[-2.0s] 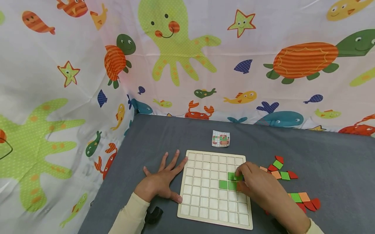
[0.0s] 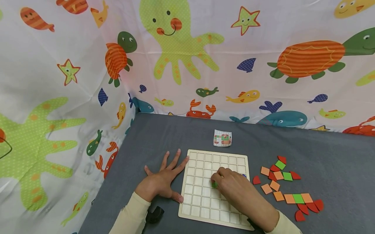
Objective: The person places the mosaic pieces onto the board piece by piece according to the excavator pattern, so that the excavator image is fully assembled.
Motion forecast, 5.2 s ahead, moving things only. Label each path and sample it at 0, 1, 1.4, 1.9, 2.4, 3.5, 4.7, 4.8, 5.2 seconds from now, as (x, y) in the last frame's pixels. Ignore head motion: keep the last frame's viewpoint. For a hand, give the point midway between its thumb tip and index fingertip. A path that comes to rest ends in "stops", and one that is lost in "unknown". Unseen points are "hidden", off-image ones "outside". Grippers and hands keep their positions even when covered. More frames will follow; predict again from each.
right hand: (216, 182) (215, 182) (223, 181) (240, 177) (259, 175) (285, 178) stops

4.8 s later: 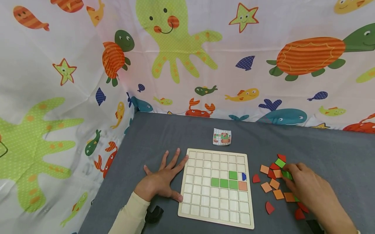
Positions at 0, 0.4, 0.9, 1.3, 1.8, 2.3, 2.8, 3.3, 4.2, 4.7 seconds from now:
green square tile: (287, 175) (287, 175) (278, 171) (262, 169) (239, 167) (226, 168) (217, 170) (215, 172) stops
right hand: (283, 177) (284, 176) (275, 173) (258, 170) (238, 167) (225, 167) (217, 169) (215, 170) stops

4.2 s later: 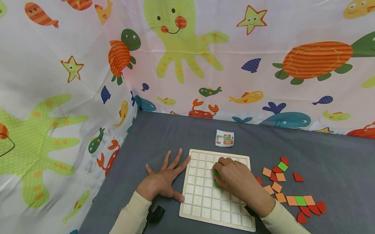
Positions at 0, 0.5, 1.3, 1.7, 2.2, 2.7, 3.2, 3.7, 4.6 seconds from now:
red quarter-circle tile: (298, 177) (298, 177) (298, 177) (298, 177) (298, 177) (298, 177) (298, 177) (298, 177) (292, 172)
right hand: (217, 172) (217, 174) (217, 175) (219, 175) (238, 171) (269, 169) (292, 174) (298, 179) (292, 175)

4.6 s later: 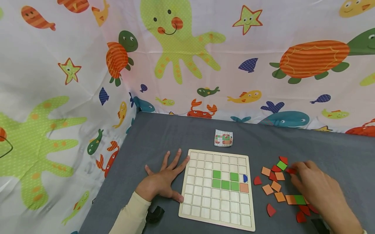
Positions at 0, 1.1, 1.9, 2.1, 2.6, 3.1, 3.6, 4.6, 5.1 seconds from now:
red quarter-circle tile: (291, 171) (239, 169) (226, 175) stops
right hand: (291, 174) (241, 170) (227, 175) (226, 176) (227, 177) (226, 177) (225, 176) (228, 177) (237, 176)

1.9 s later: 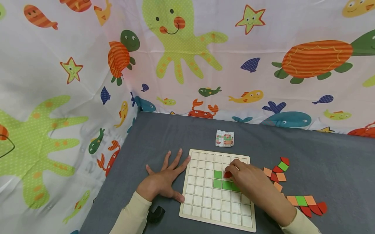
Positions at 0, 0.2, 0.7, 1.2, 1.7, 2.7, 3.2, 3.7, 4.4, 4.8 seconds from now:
right hand: (228, 175) (228, 176) (228, 177) (227, 178) (227, 177) (229, 177) (238, 176) (253, 175) (266, 178) (260, 183)

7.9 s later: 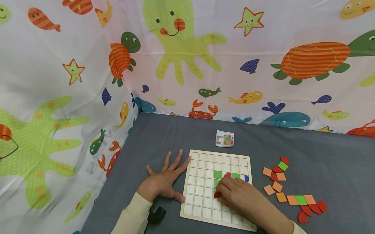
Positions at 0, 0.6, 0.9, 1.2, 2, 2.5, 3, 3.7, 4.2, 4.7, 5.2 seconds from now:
orange square tile: (269, 190) (269, 190) (269, 190) (269, 190) (269, 190) (269, 190) (269, 190) (265, 187) (246, 187) (231, 194) (227, 195)
right hand: (218, 194) (217, 194) (218, 194) (218, 195) (241, 189) (260, 188) (264, 192) (262, 188) (244, 189) (231, 193) (227, 195)

